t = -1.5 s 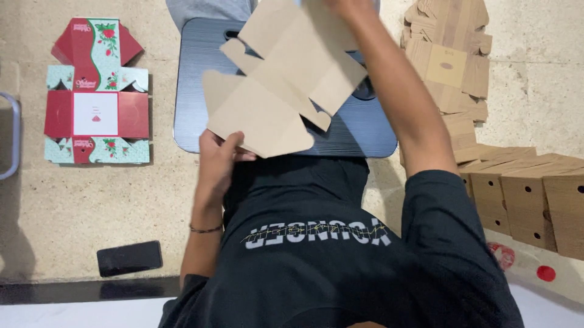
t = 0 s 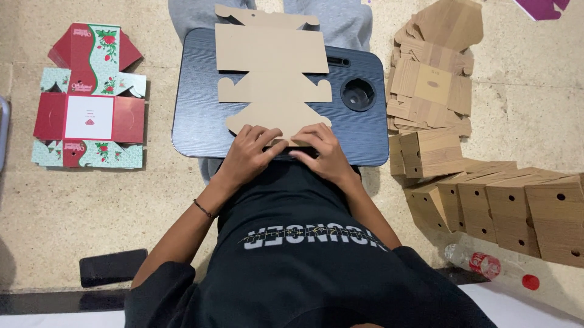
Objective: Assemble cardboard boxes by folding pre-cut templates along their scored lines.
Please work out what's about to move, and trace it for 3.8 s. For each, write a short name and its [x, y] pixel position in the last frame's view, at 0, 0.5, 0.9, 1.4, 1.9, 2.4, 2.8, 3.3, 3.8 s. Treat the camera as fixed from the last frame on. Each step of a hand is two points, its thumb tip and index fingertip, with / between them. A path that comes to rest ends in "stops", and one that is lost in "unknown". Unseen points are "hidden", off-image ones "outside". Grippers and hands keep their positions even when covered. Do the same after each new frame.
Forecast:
flat brown cardboard box template: [275, 80] [275, 78] [282, 74] [282, 74] [283, 73] [284, 73] [282, 75] [286, 74] [286, 78]
left hand: [275, 139]/[287, 141] [276, 139]/[283, 141] [281, 139]/[278, 144] [284, 142]/[290, 145] [278, 137]/[278, 143] [276, 134]/[271, 143] [281, 139]/[282, 144] [275, 132]/[270, 140] [283, 142]/[286, 145]
right hand: [292, 147]/[293, 139] [299, 138]/[302, 143] [299, 138]/[306, 143] [299, 141]/[304, 145] [302, 138]/[308, 141] [307, 136]/[313, 142] [294, 138]/[301, 148] [307, 135]/[313, 143] [295, 142]/[300, 149]

